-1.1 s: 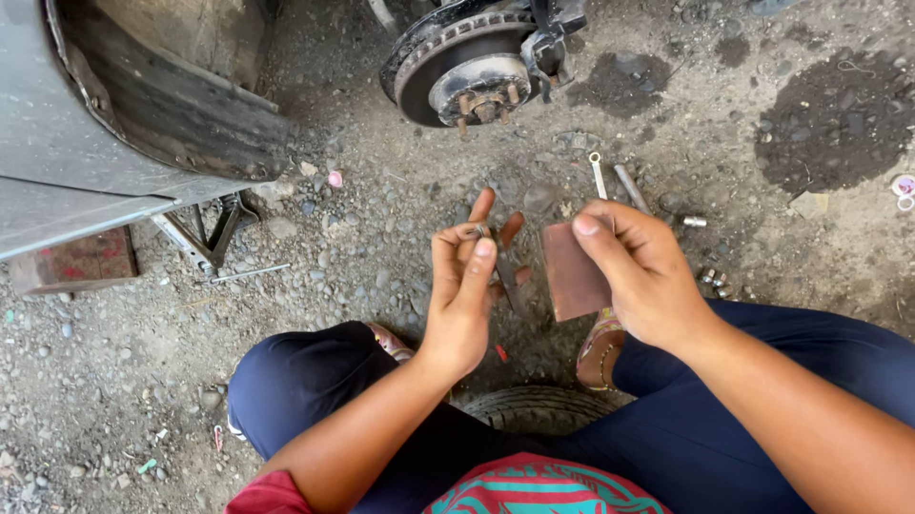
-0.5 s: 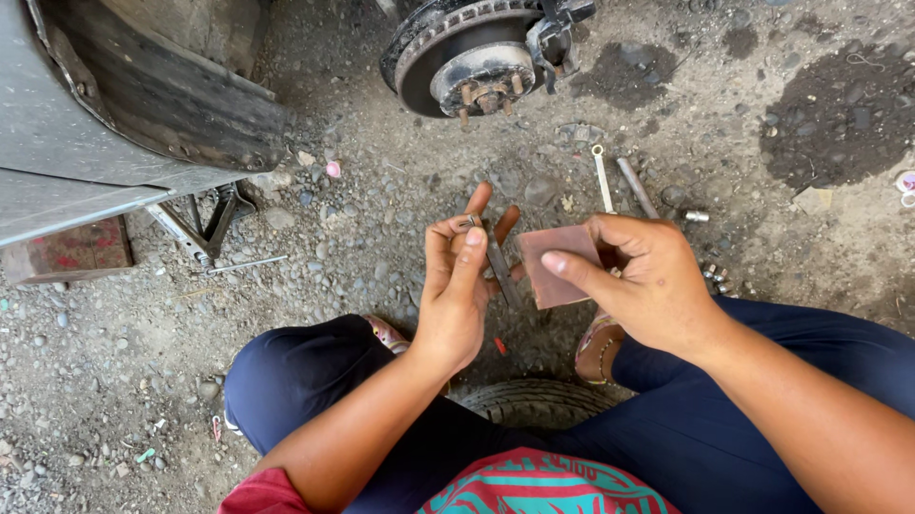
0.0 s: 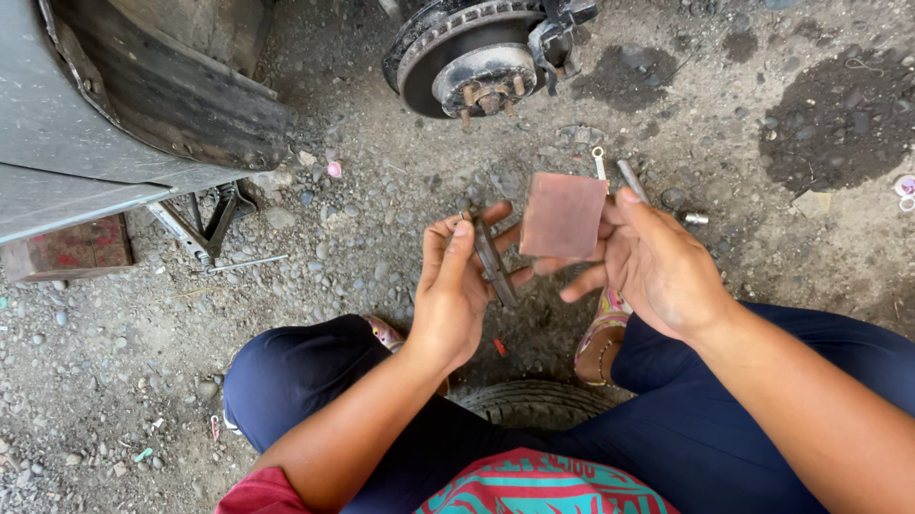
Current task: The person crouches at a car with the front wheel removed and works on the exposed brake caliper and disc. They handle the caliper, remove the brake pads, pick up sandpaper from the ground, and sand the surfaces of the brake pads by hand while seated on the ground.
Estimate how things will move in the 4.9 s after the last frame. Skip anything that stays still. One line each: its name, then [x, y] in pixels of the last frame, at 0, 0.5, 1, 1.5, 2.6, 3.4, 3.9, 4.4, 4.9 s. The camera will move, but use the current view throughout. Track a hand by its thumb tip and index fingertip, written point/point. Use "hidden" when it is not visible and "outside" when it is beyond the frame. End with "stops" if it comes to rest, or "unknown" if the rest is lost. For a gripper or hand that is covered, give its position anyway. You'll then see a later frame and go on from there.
dark grey brake pad: [492, 263] [470, 266] [473, 265] [474, 263] [511, 285] [524, 282] [523, 278] [513, 272] [501, 257]
reddish-brown folded sandpaper: [563, 216] [528, 234] [535, 249] [542, 261] [556, 248] [543, 259] [546, 268] [598, 230] [567, 221]
left hand: [459, 229]/[472, 222] [494, 252]/[472, 214] [515, 265]/[486, 230] [520, 271]/[484, 226] [474, 229]/[503, 227] [485, 246]/[523, 230] [497, 251]/[535, 239] [493, 252]/[530, 225] [481, 257]/[509, 224]
right hand: [630, 194]/[557, 205] [558, 260]/[570, 177] [561, 252]/[552, 252] [558, 246]/[524, 294] [538, 253]/[549, 239] [533, 256]/[561, 252] [531, 266]/[568, 266] [581, 231]/[610, 184] [566, 262]/[568, 202]

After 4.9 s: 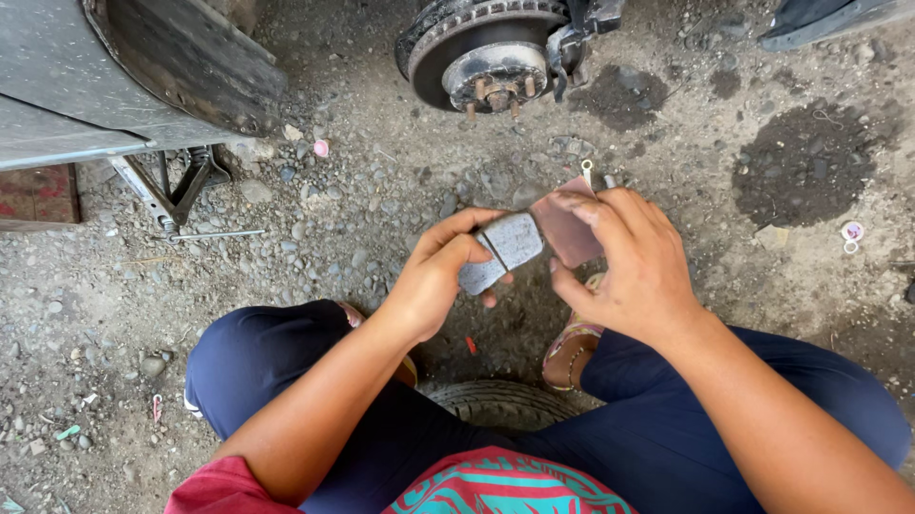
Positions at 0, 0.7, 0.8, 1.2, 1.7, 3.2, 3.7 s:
dark grey brake pad: [499, 253] [513, 250] [528, 261] [516, 248] [520, 266] [530, 274] [533, 265]
reddish-brown folded sandpaper: [570, 224] [546, 229] [553, 219] [550, 250] [544, 252] [546, 283] [571, 254]
left hand: [479, 250]/[510, 221] [512, 270]/[515, 223] [521, 271]/[528, 228] [519, 270]/[526, 225] [524, 287]/[536, 237] [522, 317]/[538, 249] [522, 307]/[532, 236]
right hand: [563, 264]/[574, 205] [548, 261]/[529, 222] [556, 252]/[536, 218] [555, 278]/[537, 238] [546, 276]/[526, 238] [551, 323]/[533, 294] [574, 283]/[556, 255]

